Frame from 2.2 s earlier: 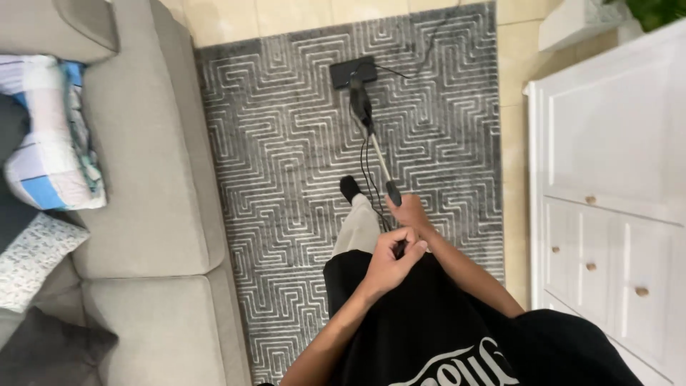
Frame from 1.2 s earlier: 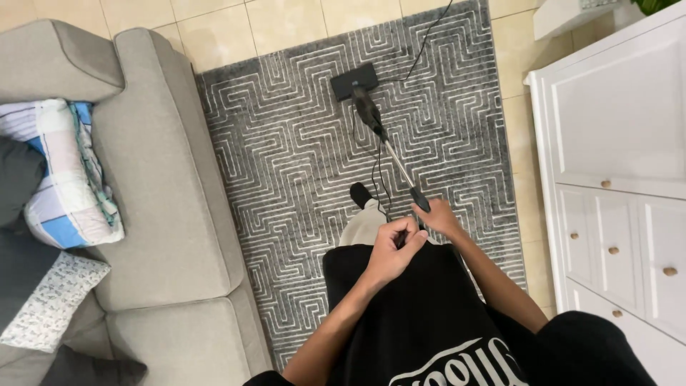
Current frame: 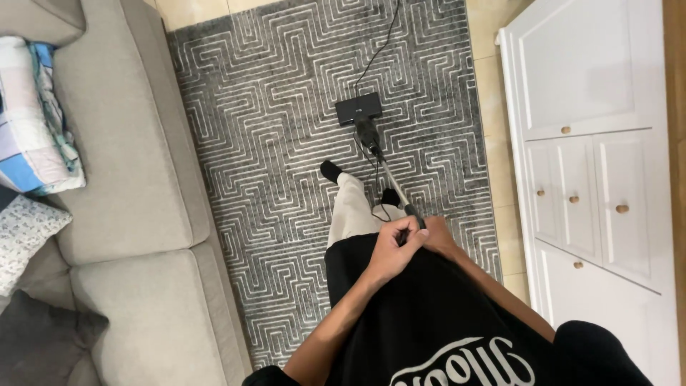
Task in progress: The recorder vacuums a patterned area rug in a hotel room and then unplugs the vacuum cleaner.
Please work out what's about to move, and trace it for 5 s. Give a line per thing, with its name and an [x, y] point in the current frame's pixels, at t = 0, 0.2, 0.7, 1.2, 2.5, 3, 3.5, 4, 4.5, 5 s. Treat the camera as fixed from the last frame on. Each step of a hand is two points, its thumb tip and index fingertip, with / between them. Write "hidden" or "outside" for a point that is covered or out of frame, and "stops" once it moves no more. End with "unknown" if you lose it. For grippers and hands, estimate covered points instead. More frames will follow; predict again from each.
black stick vacuum cleaner: [370, 137] [362, 120] [326, 66] [321, 67] [329, 144] [340, 131] [336, 133] [345, 72] [344, 124] [341, 186]
black power cord with plug: [377, 198] [360, 180] [323, 119] [320, 108] [357, 181] [346, 175] [378, 167] [373, 186] [385, 163] [365, 219]
left hand: [425, 232]/[408, 243] [410, 212]/[397, 223] [344, 169]/[336, 168] [340, 167]/[334, 168] [343, 215]/[341, 230] [375, 197]/[374, 208] [341, 231]/[340, 245] [358, 150]/[362, 162] [359, 213]/[362, 223] [355, 277]/[358, 289]
right hand: [411, 232]/[416, 230] [390, 207]/[399, 212] [341, 131]/[346, 148] [328, 143]/[322, 157] [375, 197]/[369, 196] [387, 198]/[383, 208] [382, 203]/[381, 212] [397, 205]/[394, 214] [386, 197]/[382, 199] [389, 246]/[386, 244]

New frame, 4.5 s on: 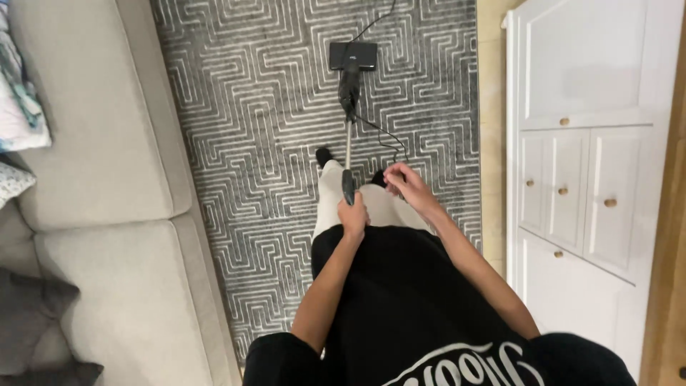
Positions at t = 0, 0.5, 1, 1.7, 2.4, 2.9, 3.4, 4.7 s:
black stick vacuum cleaner: [349, 93] [342, 160] [342, 205] [342, 156] [344, 115] [343, 161] [346, 187] [357, 113]
black power cord with plug: [390, 139] [365, 200] [383, 260] [387, 251] [387, 201] [392, 197] [378, 46] [378, 46]
left hand: [358, 190]/[360, 201] [350, 256]/[352, 268] [364, 287]/[364, 299] [376, 238]/[378, 248] [370, 189]/[371, 197] [359, 242]/[358, 249] [374, 257]/[375, 260] [375, 125]/[381, 106]
right hand: [389, 175]/[385, 176] [389, 226]/[385, 224] [389, 276]/[386, 280] [394, 274]/[393, 278] [416, 229]/[415, 231] [405, 230]/[405, 229] [364, 241]/[372, 240] [348, 115]/[358, 126]

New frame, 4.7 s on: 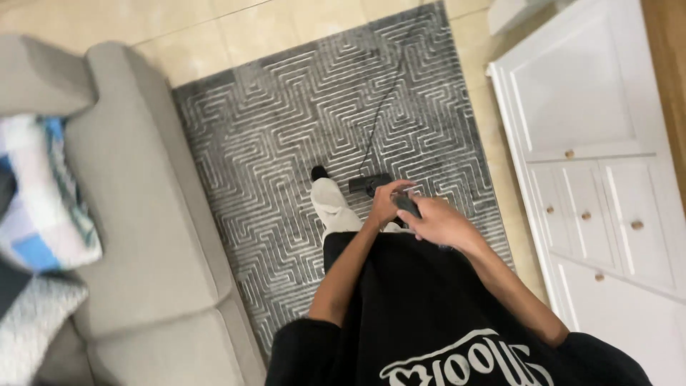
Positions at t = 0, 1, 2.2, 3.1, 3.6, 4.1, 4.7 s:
black stick vacuum cleaner: [399, 199] [369, 29] outside outside outside outside outside
black power cord with plug: [382, 105] [321, 9] [446, 49] stops
left hand: [412, 202]/[413, 184] outside outside outside outside outside outside
right hand: [401, 212]/[408, 217] [352, 25]/[369, 3] outside outside outside outside outside

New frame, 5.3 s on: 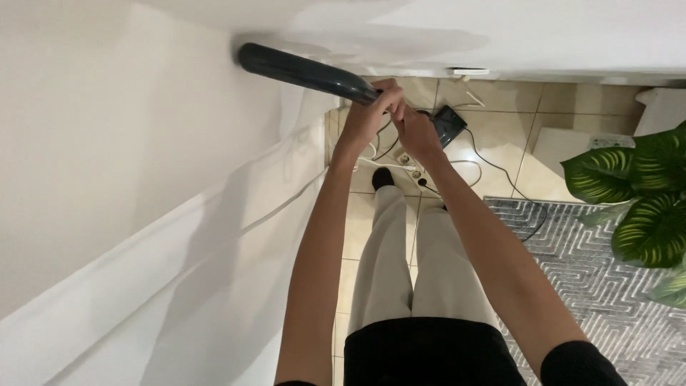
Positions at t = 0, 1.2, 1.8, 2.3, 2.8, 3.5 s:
black stick vacuum cleaner: [370, 96] [433, 145] stops
black power cord with plug: [504, 172] [504, 172] [500, 235] [495, 234] [489, 235] [484, 228]
left hand: [400, 88]/[391, 110] [423, 208]/[427, 210] [426, 179]/[421, 179] [422, 173]/[412, 179] [423, 174]/[413, 177] [427, 171]/[418, 173]
right hand: [393, 117]/[398, 116] [446, 198]/[443, 202] [428, 182]/[438, 186] [418, 183]/[421, 187] [418, 190]/[421, 192] [418, 190]/[422, 188]

